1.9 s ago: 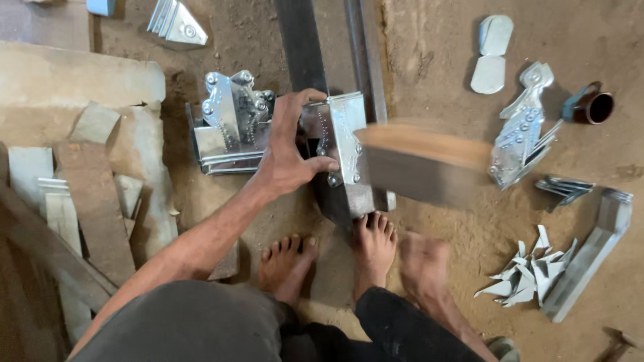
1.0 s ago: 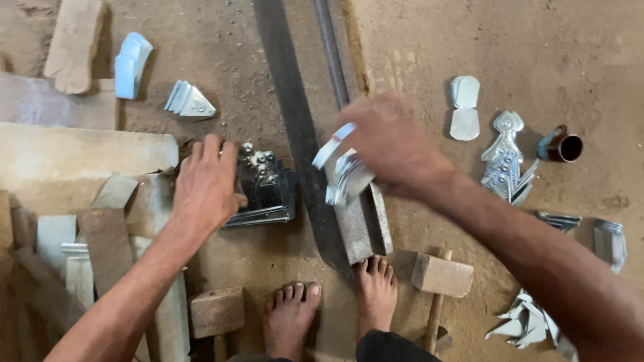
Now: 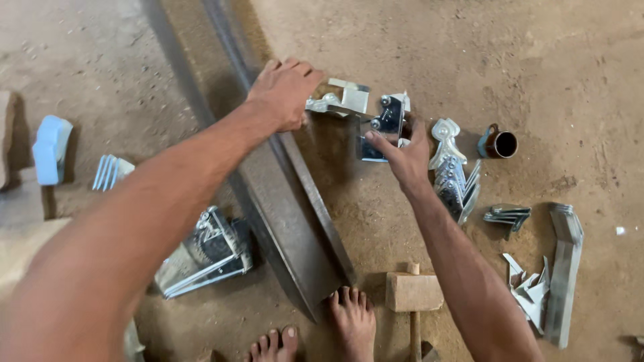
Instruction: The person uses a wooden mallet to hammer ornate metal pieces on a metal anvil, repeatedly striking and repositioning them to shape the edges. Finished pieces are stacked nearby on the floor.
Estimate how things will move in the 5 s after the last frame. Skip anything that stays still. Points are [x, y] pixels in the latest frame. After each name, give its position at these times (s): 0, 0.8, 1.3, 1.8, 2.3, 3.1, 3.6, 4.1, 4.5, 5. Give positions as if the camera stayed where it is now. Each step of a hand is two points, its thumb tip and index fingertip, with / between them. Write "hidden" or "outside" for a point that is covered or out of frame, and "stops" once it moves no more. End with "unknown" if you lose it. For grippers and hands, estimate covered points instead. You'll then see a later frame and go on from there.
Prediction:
wooden mallet: [415, 297] [415, 297] [415, 297] [415, 297] [415, 297] [415, 297] [415, 297] [415, 297] [423, 255] [414, 209]
ornate embossed metal piece: [384, 129] [347, 117] hidden hidden hidden hidden hidden hidden hidden hidden
ornate embossed metal piece: [340, 102] [345, 105] [340, 118] stops
ornate embossed metal piece: [201, 251] [201, 251] [197, 244] [228, 259] [274, 223] [271, 221] [258, 217] [259, 227] [271, 220] [269, 222]
left hand: [311, 119]/[325, 75] [333, 26]/[335, 12] [201, 263]/[174, 201] [231, 221]/[228, 195] [273, 254]/[262, 232] [257, 213]/[207, 180] [249, 196]/[211, 149] [280, 240]/[230, 178] [290, 246]/[246, 182] [291, 252]/[250, 182]
right hand: [362, 126]/[399, 101] [319, 116]/[359, 72] [350, 238]/[367, 208] [334, 246]/[331, 210] [309, 240]/[309, 214] [262, 201]/[264, 172] [260, 206]/[262, 165] [395, 301]/[413, 281] [424, 309]/[438, 290] [402, 269]/[382, 274]

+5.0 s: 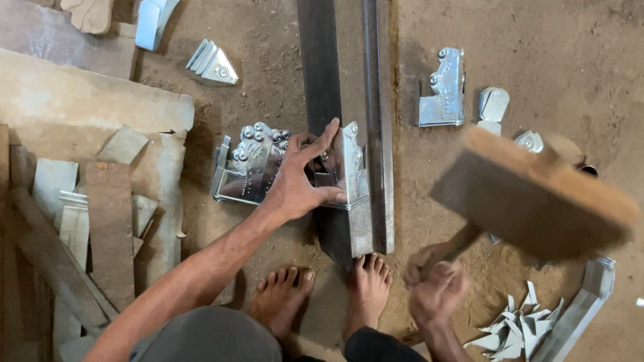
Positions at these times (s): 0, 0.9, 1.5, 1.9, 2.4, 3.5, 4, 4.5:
wooden mallet: [525, 201] [463, 219] [492, 193] [440, 272] [433, 300] stops
ornate embossed metal piece: [342, 167] [344, 172] [346, 175] [343, 177] [343, 180] [449, 180] stops
ornate embossed metal piece: [252, 164] [252, 164] [252, 164] [252, 164] [252, 164] [269, 168] [311, 172] [264, 169]
left hand: [349, 204]/[338, 121] [354, 198]/[387, 195] [348, 204]/[337, 134] [324, 196]/[316, 129] [254, 200]/[271, 150] [268, 180]/[254, 163] [286, 149]/[280, 140] [252, 204]/[241, 147]
right hand: [449, 258]/[423, 257] [440, 276]/[423, 291] [426, 255]/[411, 270] [433, 325]/[430, 331] [325, 188]/[313, 179] [404, 237]/[418, 207] [374, 200]/[372, 176] [392, 218]/[388, 207]

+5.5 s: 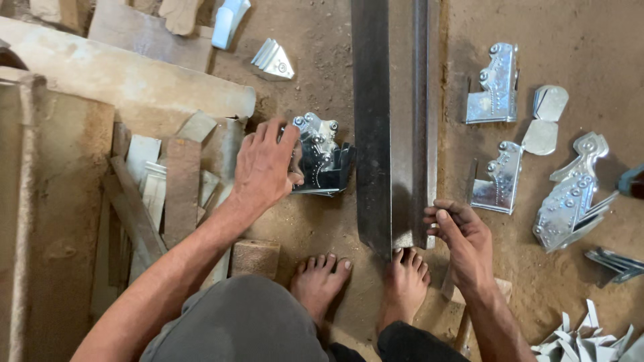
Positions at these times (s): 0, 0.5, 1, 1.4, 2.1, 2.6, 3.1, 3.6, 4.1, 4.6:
ornate embossed metal piece: [318, 154] [351, 167] [390, 150] [386, 156] [295, 145] [395, 161] [392, 152] [388, 150] [388, 151] [392, 147]
left hand: [300, 179]/[291, 137] [343, 141]/[344, 121] [369, 174]/[363, 154] [360, 170]/[348, 132] [274, 111]/[273, 88] [398, 121]/[415, 102] [368, 179]/[360, 156] [372, 180]/[359, 156] [370, 162]/[334, 111] [419, 121]/[382, 68]
right hand: [442, 215]/[437, 205] [434, 196]/[426, 171] [408, 184]/[417, 159] [397, 198]/[410, 160] [331, 219]/[348, 183] [418, 175]/[422, 152] [403, 189]/[418, 150] [405, 179]/[417, 146] [382, 128]/[396, 103] [385, 143]/[403, 103]

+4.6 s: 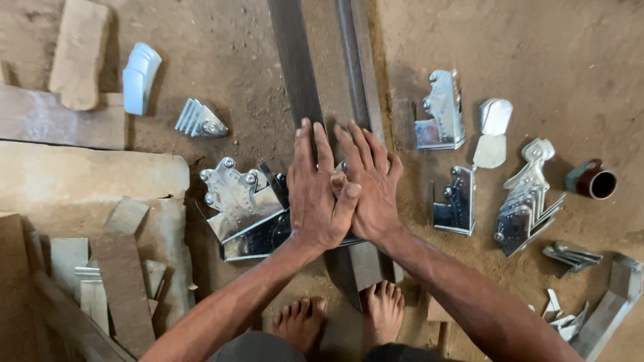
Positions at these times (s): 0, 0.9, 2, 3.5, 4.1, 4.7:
wooden mallet: [438, 314] [456, 300] [485, 239] outside stops
ornate embossed metal piece: [340, 201] [343, 192] [371, 220] [337, 202] [444, 104] [443, 106]
ornate embossed metal piece: [240, 199] [240, 199] [240, 199] [254, 196] [267, 211] [259, 219]
left hand: [360, 180]/[316, 118] [353, 221]/[326, 147] [350, 245]/[397, 200] [241, 203]/[222, 158] [256, 228]/[252, 191] [249, 223]/[257, 202]
right hand: [336, 185]/[348, 139] [433, 304]/[440, 288] [457, 283]/[440, 297] [344, 219]/[289, 213] [419, 135]/[480, 92] [418, 244]/[435, 217]

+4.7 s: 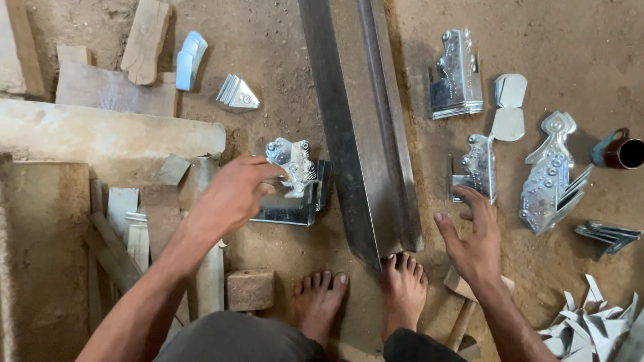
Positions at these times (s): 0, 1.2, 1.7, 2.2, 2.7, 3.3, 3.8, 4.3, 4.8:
wooden mallet: [471, 290] [471, 290] [471, 290] [471, 290] [471, 290] [471, 290] [476, 290] [474, 176] [483, 129]
ornate embossed metal piece: [285, 181] [363, 172] [358, 170] [359, 169] [367, 170] [368, 169] [363, 168] stops
left hand: [275, 190]/[283, 172] [343, 194]/[330, 161] [350, 201]/[331, 160] [352, 198]/[337, 160] [382, 135]/[338, 94] [385, 120]/[341, 68] [375, 197]/[348, 126] [375, 200]/[349, 123] [378, 192]/[334, 115]
right hand: [439, 216]/[454, 188] [387, 200]/[405, 155] [379, 202]/[394, 151] [356, 144]/[372, 109] [357, 140]/[363, 114] [357, 136]/[361, 103] [391, 273]/[392, 255] [443, 243]/[439, 256] [466, 222]/[455, 246]

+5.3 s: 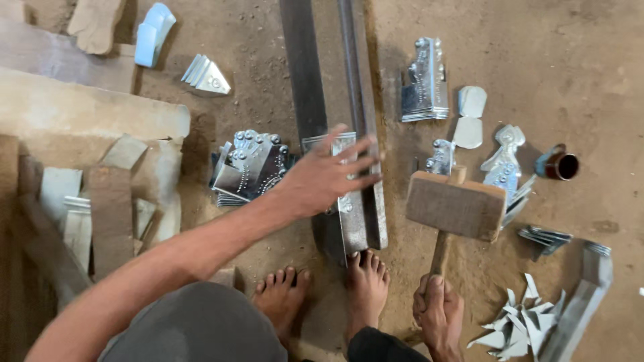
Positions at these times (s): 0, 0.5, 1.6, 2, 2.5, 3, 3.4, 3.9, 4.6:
wooden mallet: [455, 211] [392, 165] [439, 282] [439, 282] [439, 282] [439, 282] [439, 282] [439, 282] hidden
ornate embossed metal piece: [335, 171] [329, 171] [330, 177] [443, 170] stops
ornate embossed metal piece: [251, 166] [251, 166] [251, 166] [265, 176] [285, 178] [331, 173] [332, 168] [332, 167] [333, 142]
left hand: [327, 181]/[377, 158] [337, 202]/[320, 134] [242, 188]/[261, 141] [245, 181]/[237, 136] [274, 177]/[260, 160] [314, 199]/[306, 174] [318, 199]/[308, 176] [322, 197]/[314, 169] [352, 142]/[310, 89]
right hand: [437, 275]/[421, 294] [409, 247]/[398, 261] [336, 182]/[310, 170] [431, 185]/[486, 165] [396, 222]/[393, 196] [354, 201]/[359, 179] [350, 202]/[359, 172] [321, 144]/[333, 120] [325, 162]/[339, 122]

